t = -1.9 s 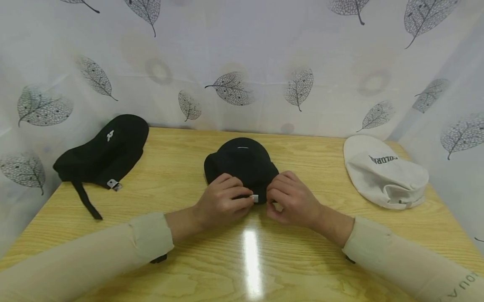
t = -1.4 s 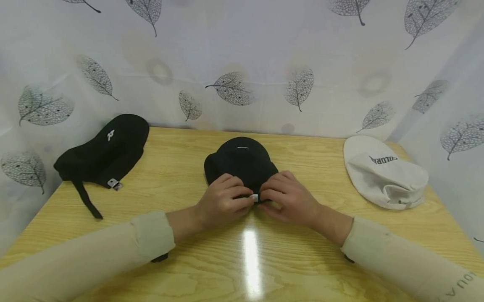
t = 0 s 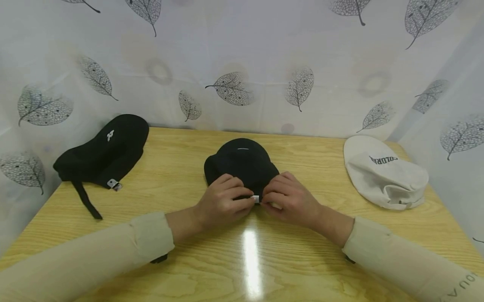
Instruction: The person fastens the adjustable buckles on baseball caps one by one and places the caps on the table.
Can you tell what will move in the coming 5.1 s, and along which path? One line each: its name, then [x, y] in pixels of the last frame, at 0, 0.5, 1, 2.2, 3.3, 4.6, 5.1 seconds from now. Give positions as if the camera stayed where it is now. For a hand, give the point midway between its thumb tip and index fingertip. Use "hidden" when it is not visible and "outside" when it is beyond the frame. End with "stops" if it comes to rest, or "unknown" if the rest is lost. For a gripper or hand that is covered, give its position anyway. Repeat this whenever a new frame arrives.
left hand: [254, 202] [254, 201] [253, 200] [247, 195] [247, 193] [248, 195] [239, 196]
right hand: [262, 203] [262, 203] [264, 202] [267, 197] [259, 192] [260, 195] [264, 196]

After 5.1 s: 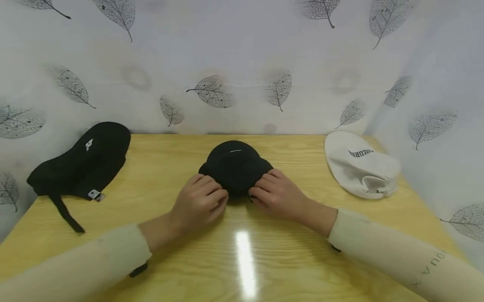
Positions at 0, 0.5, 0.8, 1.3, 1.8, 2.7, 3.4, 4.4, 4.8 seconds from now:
navy baseball cap: [235, 168] [243, 168] [252, 166] [274, 164] [299, 160] [324, 161] stops
black baseball cap with white R logo: [83, 164] [83, 164] [83, 164] [83, 164] [83, 164] [83, 165] [84, 168] [124, 170] [138, 169]
left hand: [225, 197] [197, 190] [177, 188] [142, 185] [103, 182] [70, 171] [89, 176] [136, 183] [151, 183]
right hand: [251, 196] [262, 191] [273, 188] [296, 183] [321, 181] [348, 184] [336, 186] [308, 187] [298, 187]

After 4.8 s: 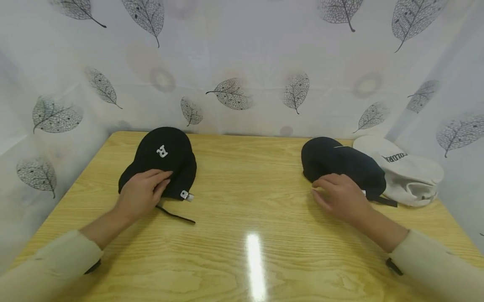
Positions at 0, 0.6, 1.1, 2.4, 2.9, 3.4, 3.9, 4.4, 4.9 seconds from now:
black baseball cap with white R logo: [160, 164] [186, 167] [208, 167] [239, 169] [240, 169] [238, 170] stops
left hand: [170, 179] [197, 182] [222, 184] [254, 190] [244, 199] [250, 227] [250, 223] [237, 208] [233, 202]
right hand: [313, 190] [298, 193] [282, 196] [264, 207] [261, 211] [262, 209] [264, 206] stops

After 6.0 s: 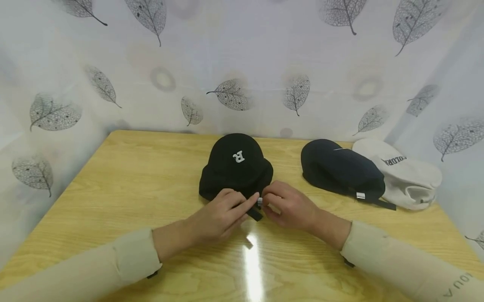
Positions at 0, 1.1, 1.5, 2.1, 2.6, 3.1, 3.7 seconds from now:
left hand: [254, 209] [243, 212] [245, 213] [247, 213] [251, 214] [253, 214] [246, 214]
right hand: [264, 206] [263, 209] [264, 210] [262, 213] stops

